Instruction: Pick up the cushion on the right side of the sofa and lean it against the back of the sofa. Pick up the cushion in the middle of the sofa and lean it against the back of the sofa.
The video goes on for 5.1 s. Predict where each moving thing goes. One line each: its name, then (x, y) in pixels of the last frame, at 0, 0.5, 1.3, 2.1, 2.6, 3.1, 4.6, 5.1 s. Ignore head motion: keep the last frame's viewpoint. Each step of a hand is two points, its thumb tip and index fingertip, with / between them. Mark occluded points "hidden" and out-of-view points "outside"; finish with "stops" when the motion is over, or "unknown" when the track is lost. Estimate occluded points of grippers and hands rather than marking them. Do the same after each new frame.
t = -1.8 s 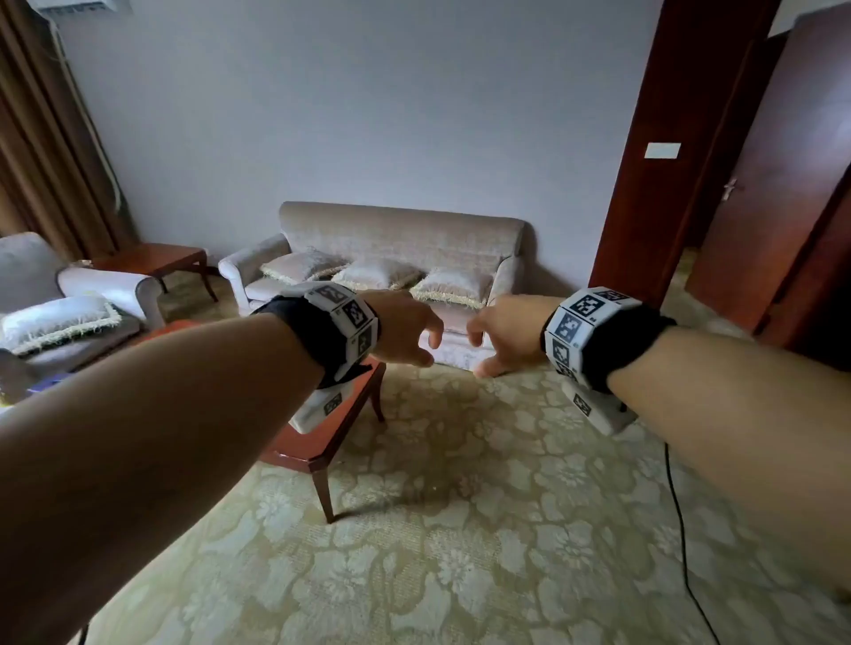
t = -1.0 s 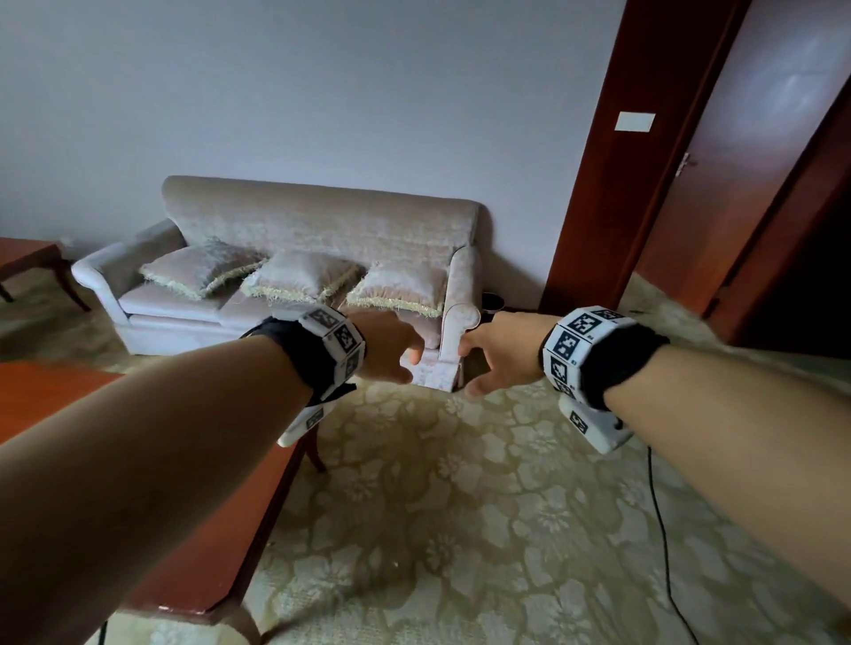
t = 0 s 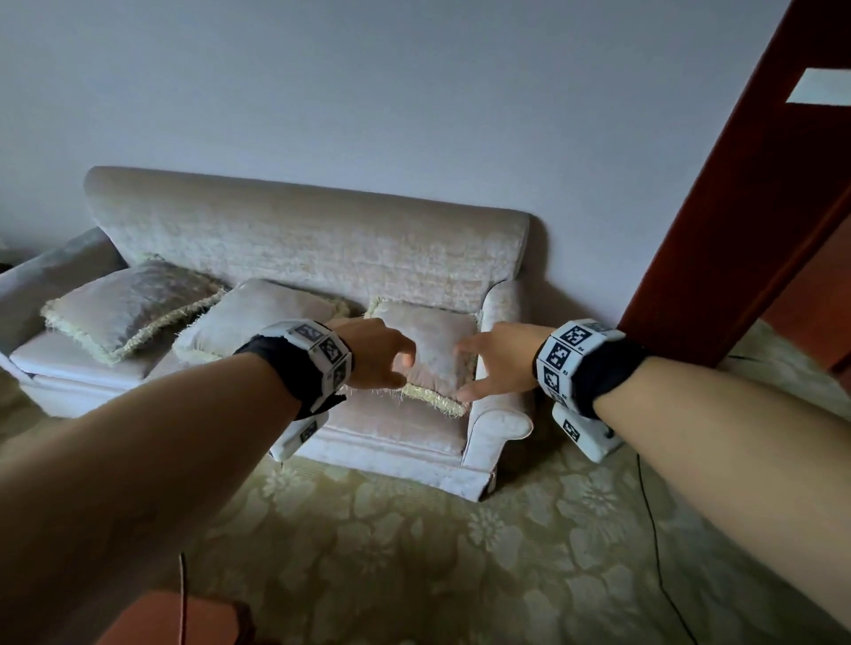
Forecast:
fringed beige velvet cushion: (423, 348) (423, 348) (423, 348) (412, 329) (416, 264) (421, 266) (400, 272) (400, 272)
left hand: (409, 380)/(414, 363) (406, 282)/(407, 280) (392, 306)/(386, 313) (395, 303)/(379, 294) (388, 266)/(368, 256) (393, 277)/(372, 267) (220, 285)/(224, 285) (227, 284)/(232, 284)
right hand: (456, 394)/(459, 358) (433, 287)/(436, 273) (433, 322)/(456, 323) (438, 309)/(460, 305) (439, 263)/(464, 253) (440, 276)/(466, 269) (255, 280)/(268, 278) (269, 288)/(292, 289)

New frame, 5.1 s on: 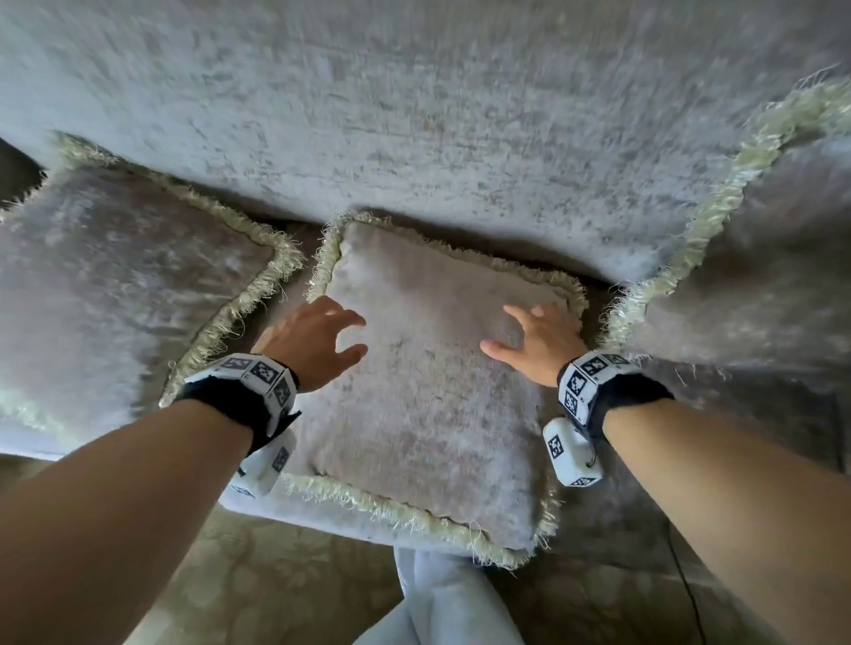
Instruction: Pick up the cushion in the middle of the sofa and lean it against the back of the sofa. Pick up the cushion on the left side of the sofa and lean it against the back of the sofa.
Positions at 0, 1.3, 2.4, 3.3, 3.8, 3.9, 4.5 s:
fringed beige velvet cushion: (425, 379) (432, 352) (462, 194) (490, 209) stops
left hand: (368, 346)/(365, 323) (383, 318)/(365, 246) (356, 225)/(330, 151) outside outside outside (12, 245)/(31, 221)
right hand: (480, 343)/(509, 306) (506, 338)/(563, 304) (540, 226)/(594, 192) (59, 315)/(113, 291) outside/(15, 256) outside/(42, 246) (67, 259)/(158, 251)

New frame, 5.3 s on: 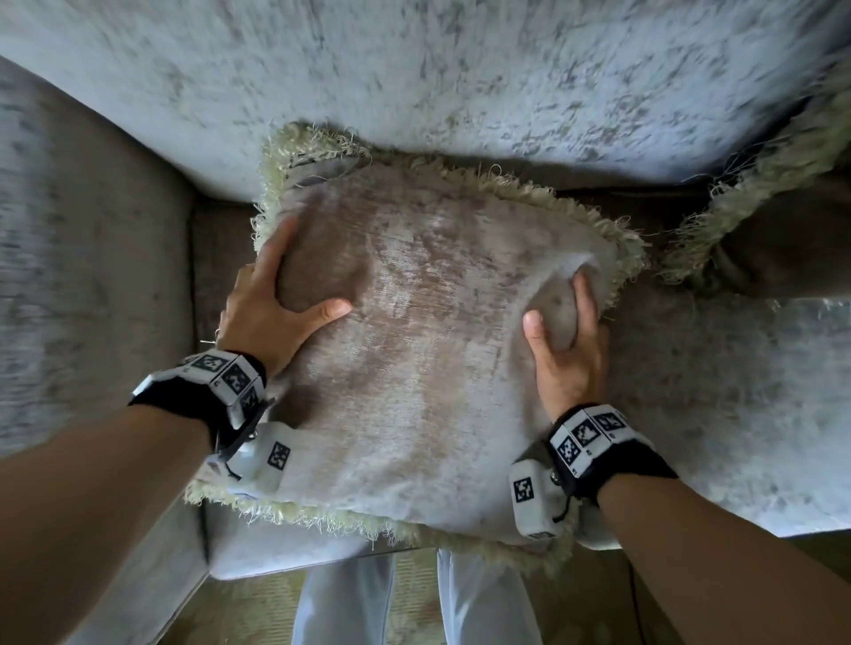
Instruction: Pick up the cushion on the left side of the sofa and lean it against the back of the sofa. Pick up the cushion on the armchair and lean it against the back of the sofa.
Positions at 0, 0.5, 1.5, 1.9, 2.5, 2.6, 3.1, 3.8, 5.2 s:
fringed beige velvet cushion: (419, 346) (373, 47) hidden hidden hidden hidden hidden hidden hidden
left hand: (354, 300)/(292, 212) (222, 198)/(8, 41) outside unknown
right hand: (536, 312)/(585, 268) (642, 104)/(736, 13) (288, 47)/(348, 31) unknown

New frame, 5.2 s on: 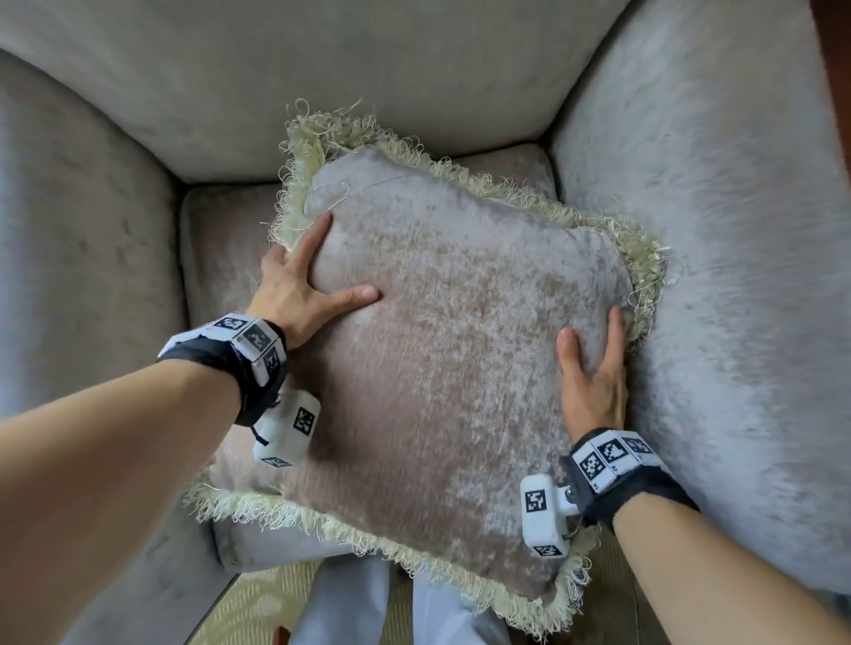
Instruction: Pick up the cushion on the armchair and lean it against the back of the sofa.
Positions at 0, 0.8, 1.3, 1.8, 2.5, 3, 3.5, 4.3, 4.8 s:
fringed beige velvet cushion: (432, 372) (323, 19) (346, 68) (347, 115) (347, 115) (347, 115) (347, 115) (327, 30) outside
left hand: (378, 286)/(325, 213) (183, 155)/outside (217, 140)/outside outside unknown
right hand: (571, 330)/(622, 304) outside (499, 33)/outside outside unknown

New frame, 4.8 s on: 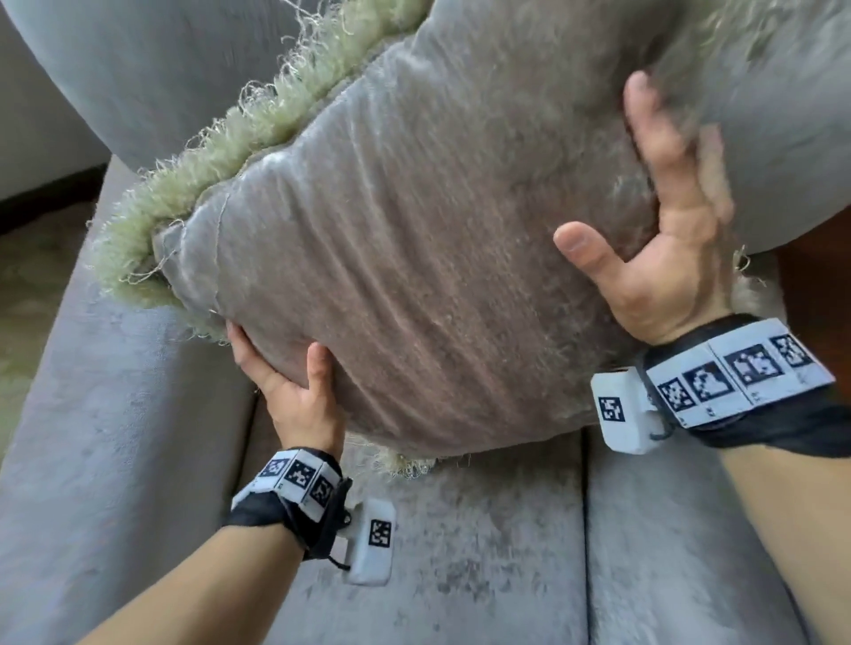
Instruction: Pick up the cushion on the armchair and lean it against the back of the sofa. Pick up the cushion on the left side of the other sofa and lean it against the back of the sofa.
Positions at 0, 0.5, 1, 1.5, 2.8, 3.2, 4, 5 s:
fringed beige velvet cushion: (445, 239) (418, 251) (445, 248) (445, 248) hidden hidden hidden hidden
left hand: (318, 346)/(234, 322) (311, 330)/(248, 331) (322, 260)/(272, 241) outside unknown
right hand: (567, 222)/(639, 95) (520, 231)/(568, 136) (665, 282)/(672, 251) unknown

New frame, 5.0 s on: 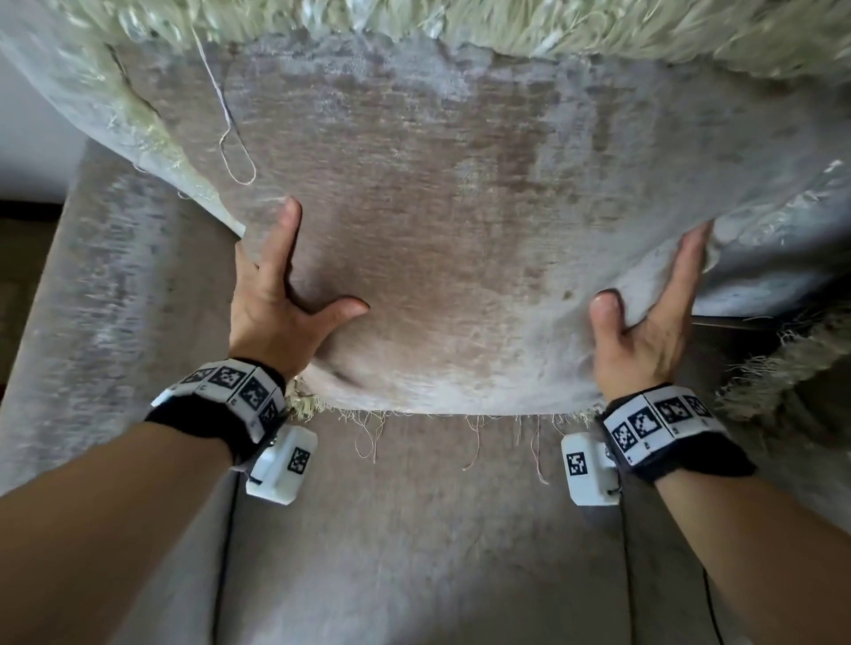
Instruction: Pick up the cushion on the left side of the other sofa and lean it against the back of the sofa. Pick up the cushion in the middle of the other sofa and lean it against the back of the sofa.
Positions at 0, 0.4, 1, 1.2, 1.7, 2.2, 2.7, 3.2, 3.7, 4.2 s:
fringed beige velvet cushion: (465, 219) (482, 212) (469, 211) (461, 208) (481, 235) stops
left hand: (362, 305)/(287, 196) (351, 346)/(267, 269) (336, 325)/(303, 311) (317, 304)/(289, 310) (648, 324)/(573, 287) unknown
right hand: (612, 287)/(708, 228) (677, 205)/(789, 47) (587, 195)/(642, 26) (630, 206)/(682, 43) outside unknown

